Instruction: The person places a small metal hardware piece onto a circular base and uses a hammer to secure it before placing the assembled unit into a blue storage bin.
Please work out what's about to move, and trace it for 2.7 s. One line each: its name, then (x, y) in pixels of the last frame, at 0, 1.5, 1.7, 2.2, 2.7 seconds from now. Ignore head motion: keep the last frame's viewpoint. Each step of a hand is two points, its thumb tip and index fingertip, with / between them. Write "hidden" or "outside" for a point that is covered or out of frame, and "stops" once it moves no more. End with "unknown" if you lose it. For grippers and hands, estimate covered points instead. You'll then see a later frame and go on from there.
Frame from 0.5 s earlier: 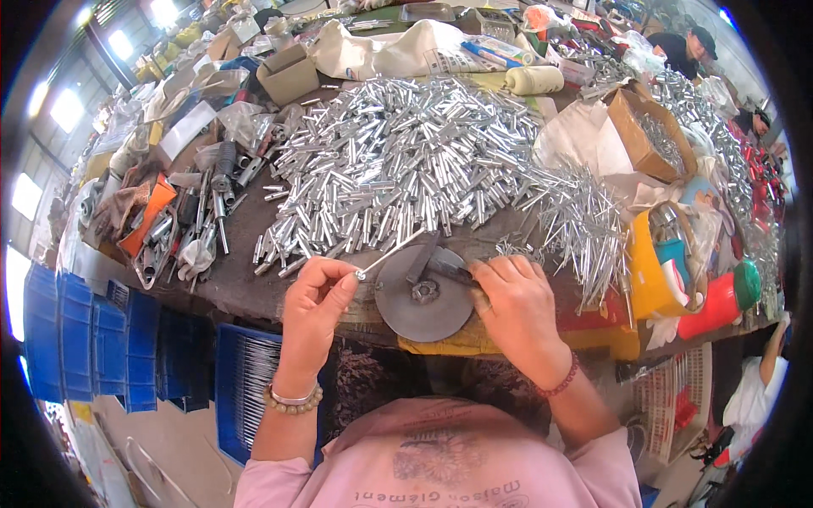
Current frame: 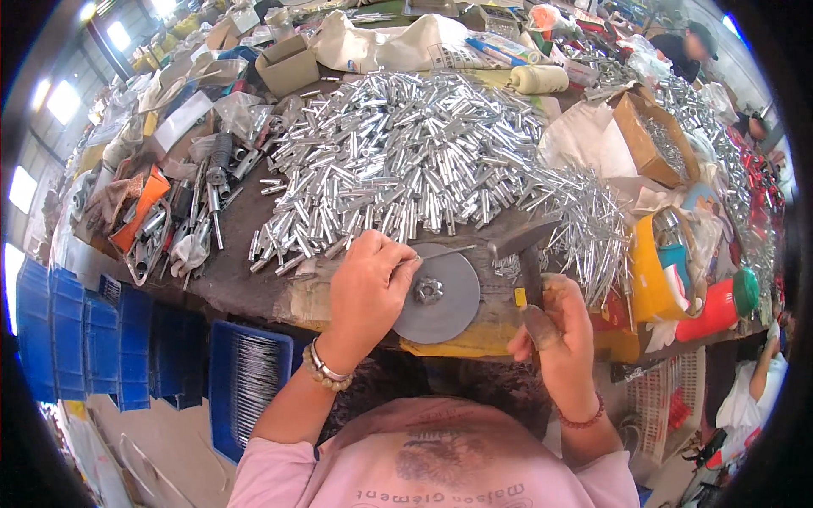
hammer: (531, 273) (470, 263) (467, 274) (458, 276) (468, 271)
right hand: (523, 317)/(529, 290) (494, 319)/(471, 279) (500, 324)/(474, 285) (490, 329)/(463, 285) (491, 321)/(471, 278)

